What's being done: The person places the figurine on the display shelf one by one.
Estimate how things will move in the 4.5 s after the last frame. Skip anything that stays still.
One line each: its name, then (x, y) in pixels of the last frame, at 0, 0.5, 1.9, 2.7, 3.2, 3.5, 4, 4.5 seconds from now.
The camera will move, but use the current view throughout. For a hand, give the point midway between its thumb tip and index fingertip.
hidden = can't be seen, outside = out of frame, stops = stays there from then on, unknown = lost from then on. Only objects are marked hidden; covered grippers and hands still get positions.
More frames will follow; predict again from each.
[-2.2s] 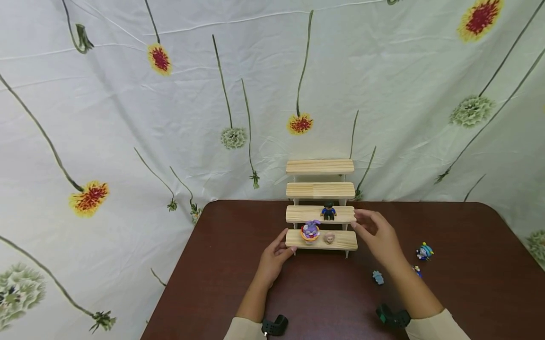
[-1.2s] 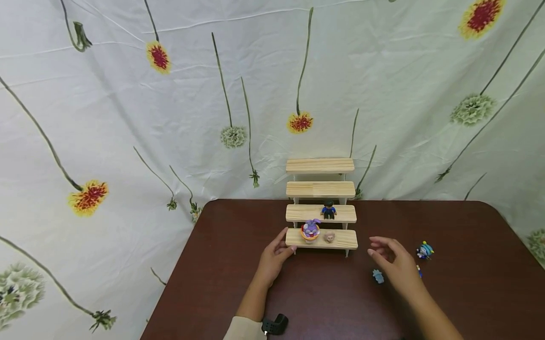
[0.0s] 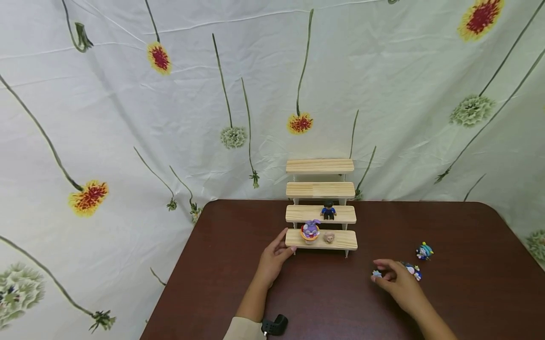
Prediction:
small light blue figurine: (377, 276) (376, 276) (380, 273) (378, 258) (373, 251) (371, 246) (363, 235) (356, 224)
right hand: (360, 269) (359, 273) (364, 272) (362, 253) (360, 248) (356, 243) (349, 232) (343, 222)

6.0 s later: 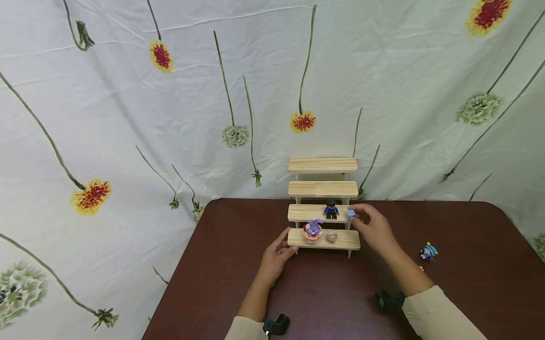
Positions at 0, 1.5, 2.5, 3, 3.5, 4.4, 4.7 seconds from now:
right hand: (338, 212) (337, 213) (345, 210) (354, 211) (365, 214) (382, 230) (386, 238)

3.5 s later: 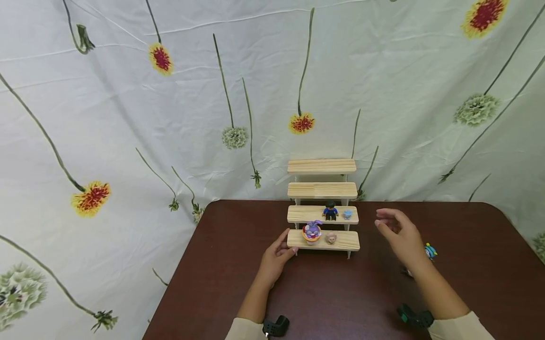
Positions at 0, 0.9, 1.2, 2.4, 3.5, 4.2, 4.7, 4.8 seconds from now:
dark-hooded white-faced figurine: (408, 272) (408, 272) (408, 272) (408, 272) (413, 272) (411, 269) (408, 262) (407, 261)
right hand: (364, 215) (381, 231) (385, 238) (397, 262) (396, 265) (394, 262) (391, 255) (391, 254)

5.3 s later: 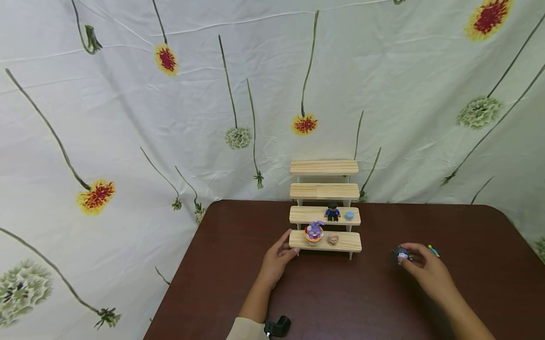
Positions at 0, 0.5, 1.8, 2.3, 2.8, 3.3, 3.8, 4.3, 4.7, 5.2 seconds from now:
dark-hooded white-faced figurine: (403, 255) (397, 249) (381, 226) (374, 217) (364, 211) (355, 201) (345, 193) (333, 190) stops
right hand: (386, 249) (382, 242) (368, 219) (360, 211) (351, 204) (342, 196) (331, 190) (321, 186) stops

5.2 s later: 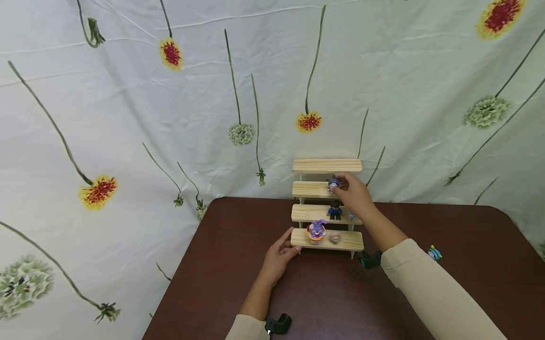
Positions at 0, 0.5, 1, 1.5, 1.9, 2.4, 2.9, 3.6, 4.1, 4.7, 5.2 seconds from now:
right hand: (322, 181) (322, 181) (324, 181) (329, 181) (339, 180) (350, 183) (359, 188) (369, 196) (379, 203) (395, 211) (404, 222)

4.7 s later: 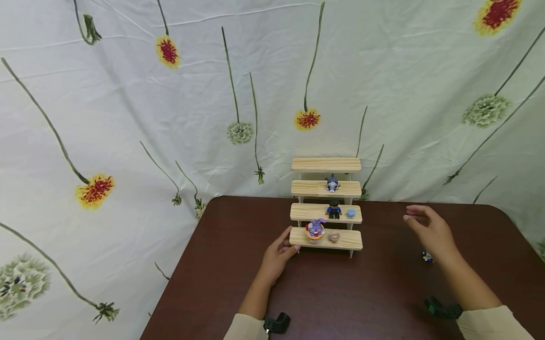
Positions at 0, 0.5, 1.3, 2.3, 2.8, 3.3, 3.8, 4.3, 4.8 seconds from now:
figurine with turquoise striped hat: (427, 256) (427, 256) (427, 256) (431, 253) (430, 253) (427, 249) (423, 245) (416, 240) (412, 230)
right hand: (394, 210) (403, 221) (417, 234) (417, 246) (417, 246) (414, 243) (410, 240) (402, 236) (397, 227)

